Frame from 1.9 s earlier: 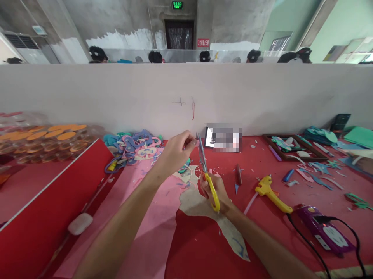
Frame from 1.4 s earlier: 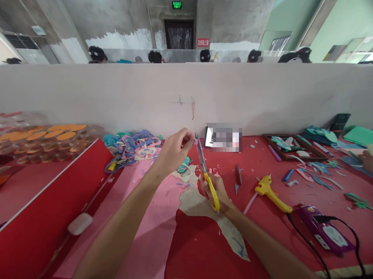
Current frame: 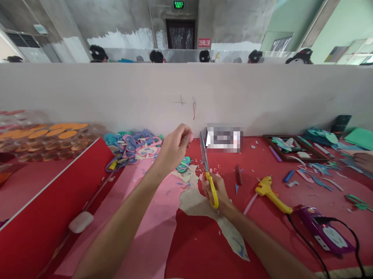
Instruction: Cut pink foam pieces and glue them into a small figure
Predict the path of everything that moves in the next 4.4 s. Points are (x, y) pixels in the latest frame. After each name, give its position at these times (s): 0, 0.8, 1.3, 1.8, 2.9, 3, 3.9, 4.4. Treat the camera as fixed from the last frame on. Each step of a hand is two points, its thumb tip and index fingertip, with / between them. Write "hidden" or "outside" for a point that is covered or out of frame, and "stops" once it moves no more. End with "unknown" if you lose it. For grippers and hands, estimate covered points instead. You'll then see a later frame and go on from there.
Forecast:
small pink foam piece: (191, 137) (198, 138) (201, 142) (201, 141) (201, 142) (201, 141) (198, 140) (196, 137)
left hand: (190, 136)/(191, 139) (195, 140)/(195, 136) (198, 143)/(199, 140) (198, 144)/(197, 140) (199, 143)/(197, 147) (199, 144)/(197, 148) (197, 139)/(194, 145) (196, 137)/(196, 138)

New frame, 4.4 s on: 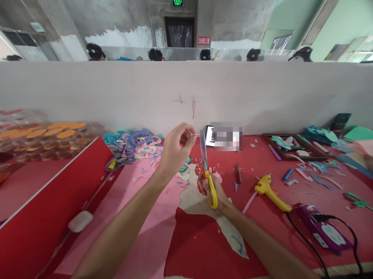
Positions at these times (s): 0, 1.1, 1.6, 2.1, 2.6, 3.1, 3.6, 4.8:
small pink foam piece: (195, 136) (197, 137) (201, 143) (203, 143) (203, 142) (203, 144) (204, 144) (200, 141)
left hand: (195, 136)/(195, 137) (194, 139)/(197, 139) (199, 143)/(200, 145) (201, 145)/(202, 148) (201, 143)/(201, 147) (201, 144)/(203, 147) (202, 144)/(202, 148) (199, 141)/(198, 145)

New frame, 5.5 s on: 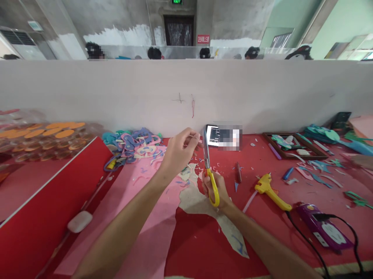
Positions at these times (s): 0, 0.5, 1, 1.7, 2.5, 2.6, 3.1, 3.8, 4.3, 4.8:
yellow and red handled scissors: (209, 169) (208, 169) (208, 170) (208, 170) (208, 169) (207, 170) (205, 169) (181, 181) (177, 183) (174, 184)
small pink foam piece: (200, 139) (200, 140) (203, 141) (204, 144) (202, 142) (201, 142) (198, 137) (194, 134) (194, 133) (199, 136)
left hand: (200, 136)/(201, 142) (199, 138)/(199, 141) (201, 141)/(201, 144) (202, 144)/(203, 148) (199, 142)/(200, 145) (199, 141)/(199, 145) (197, 135)/(196, 140) (193, 132)/(193, 137) (193, 131)/(193, 136) (198, 135)/(198, 139)
right hand: (205, 175)/(204, 183) (206, 179)/(200, 180) (204, 180)/(198, 181) (205, 178)/(200, 181) (206, 178)/(202, 183) (205, 178)/(203, 184) (200, 174)/(199, 182) (182, 193)/(192, 196) (180, 201)/(189, 200) unknown

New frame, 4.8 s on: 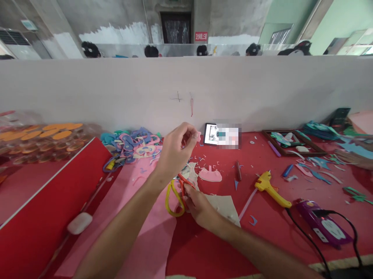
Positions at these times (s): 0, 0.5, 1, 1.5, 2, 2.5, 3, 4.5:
small pink foam piece: (198, 136) (201, 139) (203, 141) (204, 143) (206, 146) (207, 145) (207, 144) hidden
left hand: (197, 134)/(197, 139) (199, 137)/(200, 142) (202, 139)/(202, 143) (203, 142)/(204, 146) (207, 140)/(205, 147) (208, 143)/(205, 145) (210, 144)/(206, 145) (203, 159)/(203, 160)

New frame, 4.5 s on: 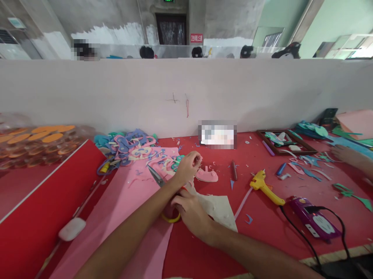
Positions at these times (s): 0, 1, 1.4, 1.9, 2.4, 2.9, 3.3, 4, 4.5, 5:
yellow hot glue gun: (259, 182) (259, 182) (260, 180) (260, 166) (225, 181) (223, 185) (225, 184) (223, 185) (227, 183) (228, 185)
left hand: (199, 160)/(200, 161) (200, 164)/(202, 165) (198, 162)/(200, 162) (196, 160)/(197, 160) (197, 160)/(197, 160) (204, 168)/(203, 167) stops
right hand: (177, 202)/(171, 211) (264, 185)/(271, 187) (265, 188)/(267, 189) (258, 172)/(261, 181) (226, 183)/(231, 186) (223, 188)/(228, 190) (224, 188)/(230, 188) (222, 187)/(229, 190) (225, 186)/(230, 186) (225, 188)/(231, 189)

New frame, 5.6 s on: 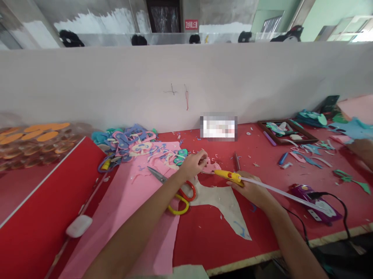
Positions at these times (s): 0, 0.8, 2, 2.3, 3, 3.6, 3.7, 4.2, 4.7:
yellow hot glue gun: (232, 177) (232, 177) (240, 168) (252, 159) (258, 163) stops
right hand: (228, 180)/(234, 181) (228, 180)/(235, 182) (237, 171)/(239, 163) (251, 166)/(259, 156) (222, 148)/(220, 148) (212, 157)/(211, 159) stops

